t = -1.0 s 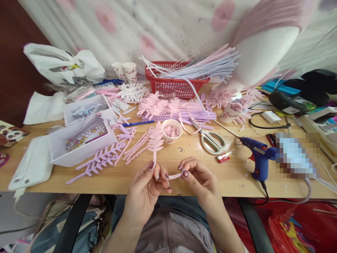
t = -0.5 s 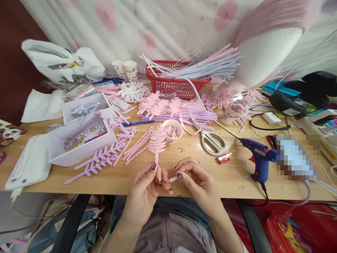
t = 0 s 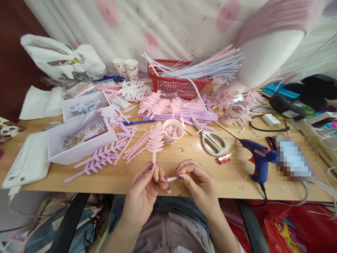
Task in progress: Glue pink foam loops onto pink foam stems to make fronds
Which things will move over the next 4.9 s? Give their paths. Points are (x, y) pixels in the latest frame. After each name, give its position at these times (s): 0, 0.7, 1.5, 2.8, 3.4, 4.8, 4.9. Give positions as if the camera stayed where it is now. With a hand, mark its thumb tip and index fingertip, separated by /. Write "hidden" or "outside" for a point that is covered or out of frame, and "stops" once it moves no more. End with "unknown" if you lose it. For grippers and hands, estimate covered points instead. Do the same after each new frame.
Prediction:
pink fuzzy frond: (155, 140) (164, 140) (170, 145) (167, 146) stops
short pink fuzzy piece: (173, 179) (187, 165) (169, 161) (165, 162) stops
left hand: (162, 168)/(157, 180) (164, 166)/(166, 182) (168, 171)/(170, 187) (163, 173)/(167, 189) (163, 174)/(166, 190) stops
right hand: (179, 173)/(179, 179) (196, 161)/(195, 166) (178, 157)/(175, 161) (173, 161)/(170, 164) (174, 160)/(171, 165) stops

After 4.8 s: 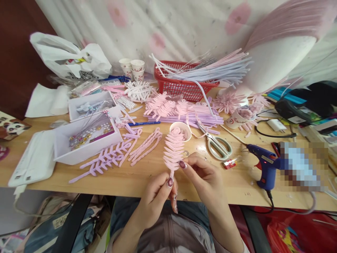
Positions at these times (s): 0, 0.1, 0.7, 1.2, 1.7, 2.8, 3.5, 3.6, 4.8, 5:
pink fuzzy frond: (174, 150) (175, 149) (157, 113) (160, 77) (175, 98) (174, 105) stops
short pink fuzzy piece: (173, 167) (173, 167) (158, 134) (157, 97) (170, 106) hidden hidden hidden hidden hidden
twisted pink stem with looped tip: (147, 150) (147, 150) (147, 150) (147, 150) (147, 150) (154, 144) (181, 168) (183, 167) (188, 174) (191, 172)
left hand: (172, 179)/(174, 196) (171, 178)/(173, 196) (162, 144)/(167, 157) (160, 103)/(160, 121) (169, 107)/(166, 118) (146, 152)/(150, 153) (179, 179)/(186, 179) (184, 179)/(188, 186) (198, 176)/(190, 188) (199, 174)/(196, 185)
right hand: (182, 163)/(179, 169) (183, 163)/(179, 169) (204, 151)/(191, 158) (207, 134)/(198, 144) (207, 133)/(199, 143) (212, 150)/(210, 162) (192, 176)/(190, 179) (195, 177)/(192, 179) (203, 176)/(198, 178) (206, 173)/(201, 175)

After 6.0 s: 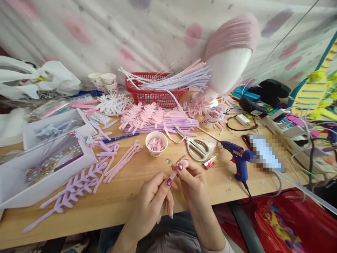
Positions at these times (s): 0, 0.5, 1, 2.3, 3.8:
twisted pink stem with looped tip: (174, 174) (178, 173) (187, 173) (178, 171) (173, 173)
left hand: (171, 177)/(176, 188) (171, 177)/(176, 189) (174, 184)/(179, 198) (157, 175)/(172, 192) (171, 176)/(171, 189)
right hand: (176, 166)/(178, 172) (186, 158)/(184, 164) (202, 150)/(200, 153) (193, 148)/(204, 144) (173, 163)/(191, 164)

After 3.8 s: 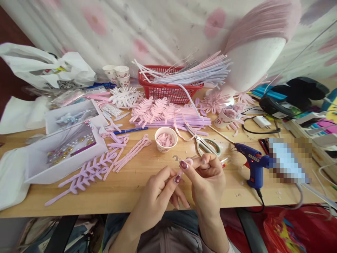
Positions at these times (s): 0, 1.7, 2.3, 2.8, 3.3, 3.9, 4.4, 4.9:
twisted pink stem with looped tip: (182, 171) (165, 163) (165, 163) (164, 164) (165, 163) (154, 158) (147, 155) (147, 156)
blue hot glue gun: (254, 160) (240, 198) (204, 191) (204, 192) (201, 189) (258, 164) stops
left hand: (180, 174)/(179, 187) (164, 174)/(165, 180) (164, 174)/(164, 181) (164, 173)/(164, 183) (162, 174)/(163, 181) (155, 171)/(155, 175) (149, 167)/(149, 171) (147, 169)/(150, 170)
right hand: (183, 161)/(202, 164) (225, 200)/(211, 190) (186, 190)/(198, 199) (184, 191)/(200, 200) (185, 187)/(197, 196) (250, 157)/(248, 167) unknown

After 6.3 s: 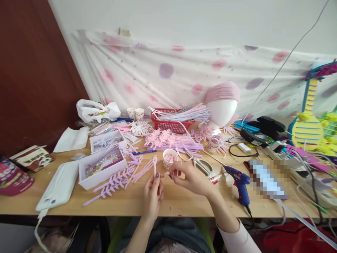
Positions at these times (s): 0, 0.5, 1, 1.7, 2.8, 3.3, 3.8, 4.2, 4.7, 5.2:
twisted pink stem with looped tip: (155, 169) (156, 169) (162, 172) (164, 177) (163, 178) (164, 179) (160, 175) (158, 173) (161, 169) (164, 171)
short pink fuzzy piece: (166, 174) (167, 183) (170, 183) (173, 189) (171, 187) (172, 188) (170, 186) (169, 184) (174, 176) (166, 168)
left hand: (161, 173)/(161, 180) (165, 176)/(162, 182) (165, 177)/(167, 189) (168, 181)/(167, 196) (168, 181)/(168, 194) (168, 181)/(166, 195) (166, 180)/(165, 193) (165, 179)/(165, 191) (160, 175)/(162, 185) (163, 177)/(165, 186)
right hand: (173, 175)/(170, 176) (170, 180)/(169, 184) (172, 180)/(171, 184) (174, 185)/(172, 188) (174, 182)/(175, 194) (177, 179)/(177, 194) (174, 182)/(173, 189) (175, 181)/(175, 187) (180, 174)/(180, 178) (171, 166)/(171, 170)

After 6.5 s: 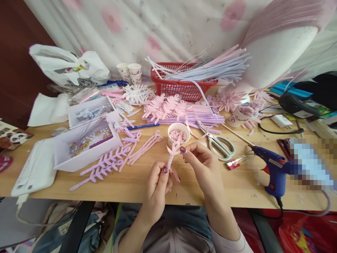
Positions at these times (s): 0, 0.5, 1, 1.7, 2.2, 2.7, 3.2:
short pink fuzzy piece: (174, 153) (170, 151) (168, 148) (171, 148) stops
blue hot glue gun: (275, 164) (275, 164) (275, 164) (306, 204) (216, 190) (213, 188) (212, 187)
left hand: (167, 166)/(172, 174) (167, 163)/(169, 173) (167, 162)/(169, 169) (171, 165)/(172, 172) stops
right hand: (181, 148)/(183, 156) (226, 176)/(233, 190) (290, 186)/(302, 201) (269, 185)/(253, 183) (198, 190)/(199, 192) (196, 185)/(202, 193) (196, 188)/(200, 195)

